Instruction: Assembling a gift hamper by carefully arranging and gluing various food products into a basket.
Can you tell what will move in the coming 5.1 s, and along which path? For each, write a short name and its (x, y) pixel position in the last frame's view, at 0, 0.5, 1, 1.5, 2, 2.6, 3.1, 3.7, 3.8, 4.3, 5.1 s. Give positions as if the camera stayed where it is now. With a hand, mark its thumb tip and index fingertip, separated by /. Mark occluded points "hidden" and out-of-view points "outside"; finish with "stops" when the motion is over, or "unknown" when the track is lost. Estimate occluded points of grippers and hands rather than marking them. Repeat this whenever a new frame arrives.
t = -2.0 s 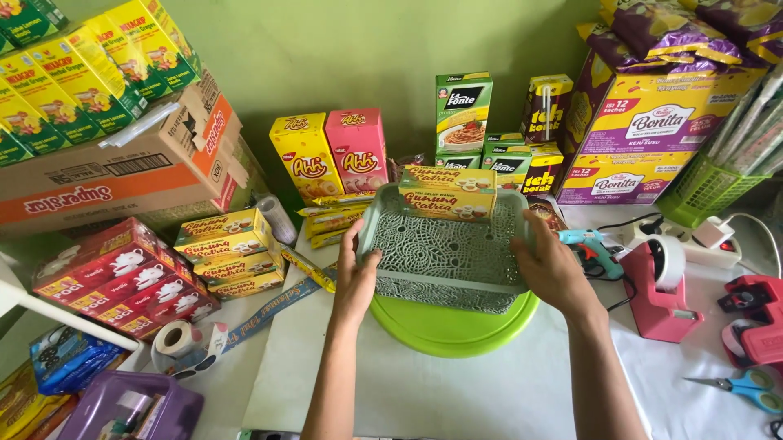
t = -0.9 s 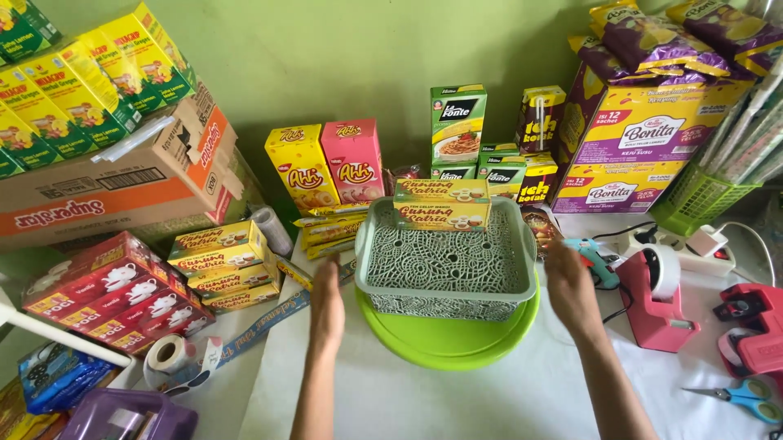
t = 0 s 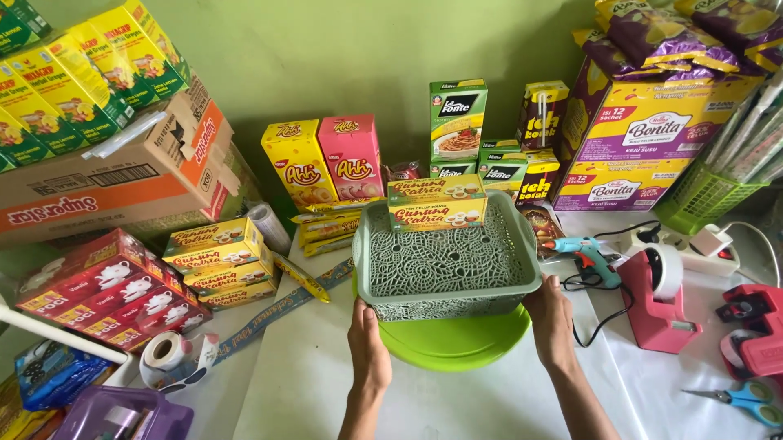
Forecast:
left hand: (367, 310)/(375, 282) (371, 293)/(362, 267) (352, 288)/(348, 261) (367, 230)/(339, 198) (405, 196)/(392, 201) (410, 195)/(384, 194) (427, 244)/(376, 175) (440, 238)/(415, 176) (437, 234)/(414, 176) (419, 233)/(378, 167) (366, 227)/(349, 190)
right hand: (551, 275)/(506, 272) (555, 273)/(517, 277) (552, 260)/(549, 250) (490, 213)/(503, 173) (471, 195)/(492, 176) (469, 199)/(491, 177) (462, 237)/(483, 161) (491, 241)/(478, 169) (490, 236)/(479, 170) (481, 236)/(485, 169) (534, 212)/(532, 176)

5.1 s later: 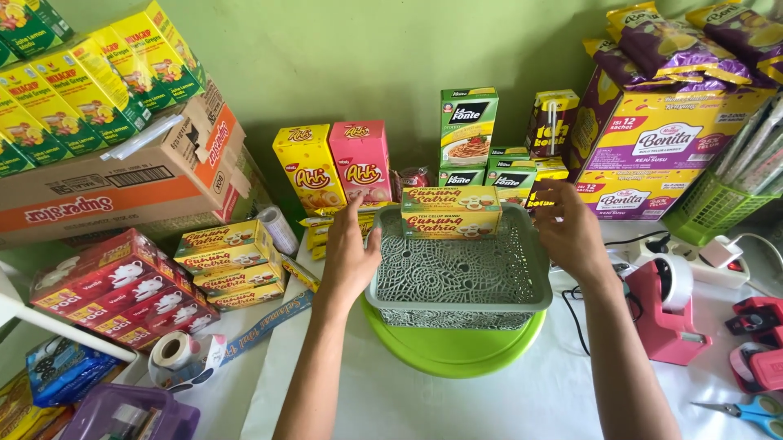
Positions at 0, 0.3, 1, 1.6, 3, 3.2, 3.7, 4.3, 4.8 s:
purple and yellow Bonita snack packet: (673, 44) (673, 44) (673, 44) (673, 44) (457, 184) (479, 195) (567, 179) (572, 160) (515, 194)
left hand: (375, 230)/(359, 193) (377, 238)/(371, 221) (343, 239)/(351, 230) (326, 288)/(341, 275) (441, 156)/(434, 152) (468, 151)/(457, 144) (459, 161)/(450, 144) (431, 210)/(424, 198) (451, 204)/(440, 191)
right hand: (543, 219)/(541, 182) (530, 227)/(520, 203) (581, 170)/(589, 150) (604, 110)/(633, 84) (499, 265)/(481, 242) (497, 236)/(531, 168) (551, 193)/(575, 182) (569, 185)/(564, 171) (527, 202)/(502, 190)

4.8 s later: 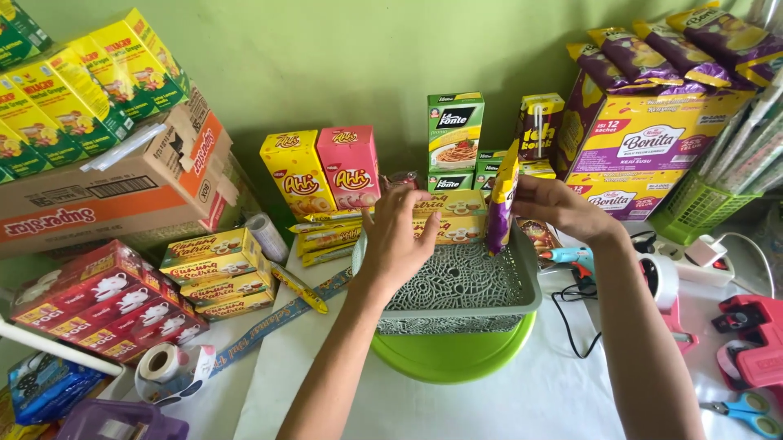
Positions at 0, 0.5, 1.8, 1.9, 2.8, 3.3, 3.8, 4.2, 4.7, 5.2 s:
purple and yellow Bonita snack packet: (503, 199) (509, 193) (686, 7) outside (678, 29) stops
green La Fonte pasta box: (454, 133) (454, 133) (454, 133) (454, 133) (454, 133) (454, 133) (448, 128) (533, 151) (538, 170) (434, 162)
left hand: (438, 212)/(427, 198) (528, 173)/(502, 162) (317, 226)/(301, 203) (285, 247)/(275, 236) (310, 291)/(313, 279) (316, 288)/(328, 275) (324, 287)/(341, 276) (322, 291)/(335, 277) (286, 288)/(292, 278) (421, 214)/(408, 174)
right hand: (515, 208)/(489, 197) (511, 222)/(492, 206) (670, 42)/(713, 11) (705, 33)/(745, 4) (640, 56)/(675, 22) (459, 114)/(469, 65) (470, 113)/(466, 90) (581, 117)/(581, 90) (593, 131)/(590, 106) (453, 133)/(451, 109)

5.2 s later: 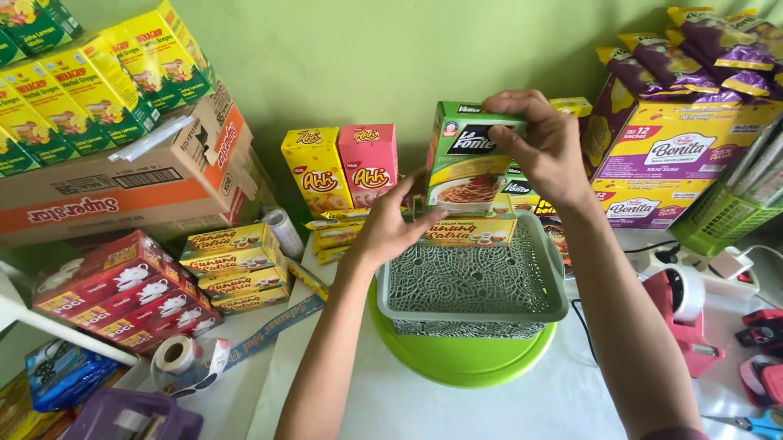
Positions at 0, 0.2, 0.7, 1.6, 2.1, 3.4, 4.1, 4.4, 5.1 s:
left hand: (448, 212)/(435, 171) (449, 210)/(446, 181) (445, 211)/(442, 182) (447, 210)/(442, 181) (364, 190)/(375, 188) (333, 311)/(331, 297) (319, 312)/(320, 300) (243, 307)/(243, 302) outside
right hand: (487, 131)/(485, 106) (484, 135)/(491, 96) (484, 210)/(487, 176) (483, 202)/(485, 182) (485, 201)/(487, 181) (494, 210)/(491, 191) unknown

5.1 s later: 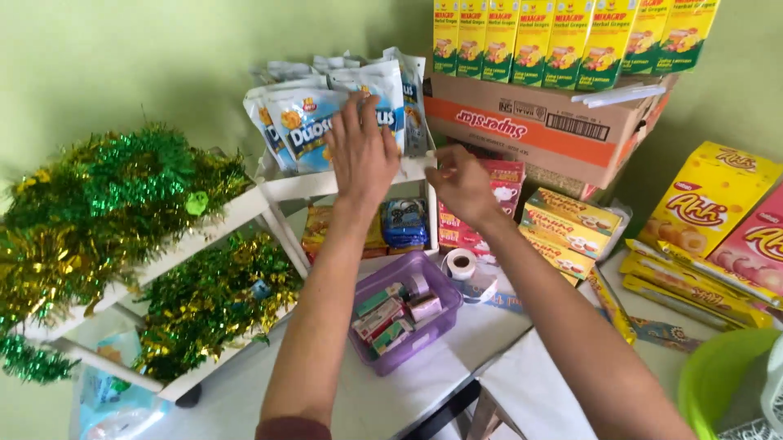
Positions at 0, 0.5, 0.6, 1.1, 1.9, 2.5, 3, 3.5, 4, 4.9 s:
blue cookie packet: (404, 220) (404, 220) (404, 220) (405, 221) (406, 221) (398, 211) (429, 221) (439, 227) (444, 229) (586, 244)
yellow biscuit packet: (371, 229) (371, 229) (371, 229) (371, 229) (371, 229) (371, 229) (366, 225) (366, 223) (368, 223) (542, 247)
left hand: (383, 133)/(377, 104) (343, 134)/(333, 84) (363, 152)/(359, 131) (406, 218)/(394, 230) (401, 214)/(385, 222) (386, 208)/(385, 218) (375, 233)/(372, 235) (387, 238)/(363, 227) (394, 229)/(354, 211) (542, 285)/(497, 236)
right hand: (421, 174)/(432, 158) (395, 137)/(406, 123) (404, 160)/(410, 153) (421, 243)/(421, 234) (435, 240)/(437, 234) (402, 207)/(413, 214) (450, 211)/(456, 217) (454, 213)/(458, 218) (453, 214)/(458, 219) (599, 227)/(599, 231)

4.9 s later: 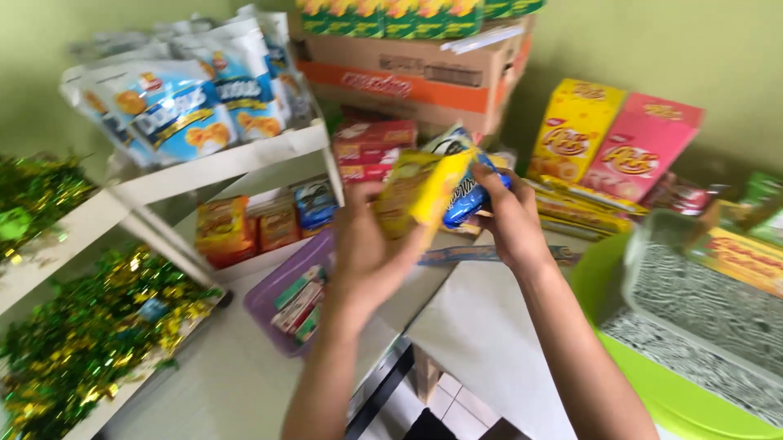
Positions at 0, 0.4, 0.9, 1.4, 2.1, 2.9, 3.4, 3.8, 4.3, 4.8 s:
blue cookie packet: (469, 183) (730, 172) outside outside hidden hidden hidden hidden hidden hidden
yellow biscuit packet: (420, 192) (694, 177) (758, 216) outside outside outside outside outside outside outside
left hand: (426, 229)/(381, 191) (727, 222)/(618, 143) outside/(747, 172) (595, 189)/(602, 180) (630, 195)/(632, 192) outside/(781, 123) (752, 170)/(722, 144) (751, 179)/(728, 160) outside outside
right hand: (475, 165)/(480, 170) (718, 204)/(756, 159) (766, 257)/outside outside outside outside outside outside outside outside

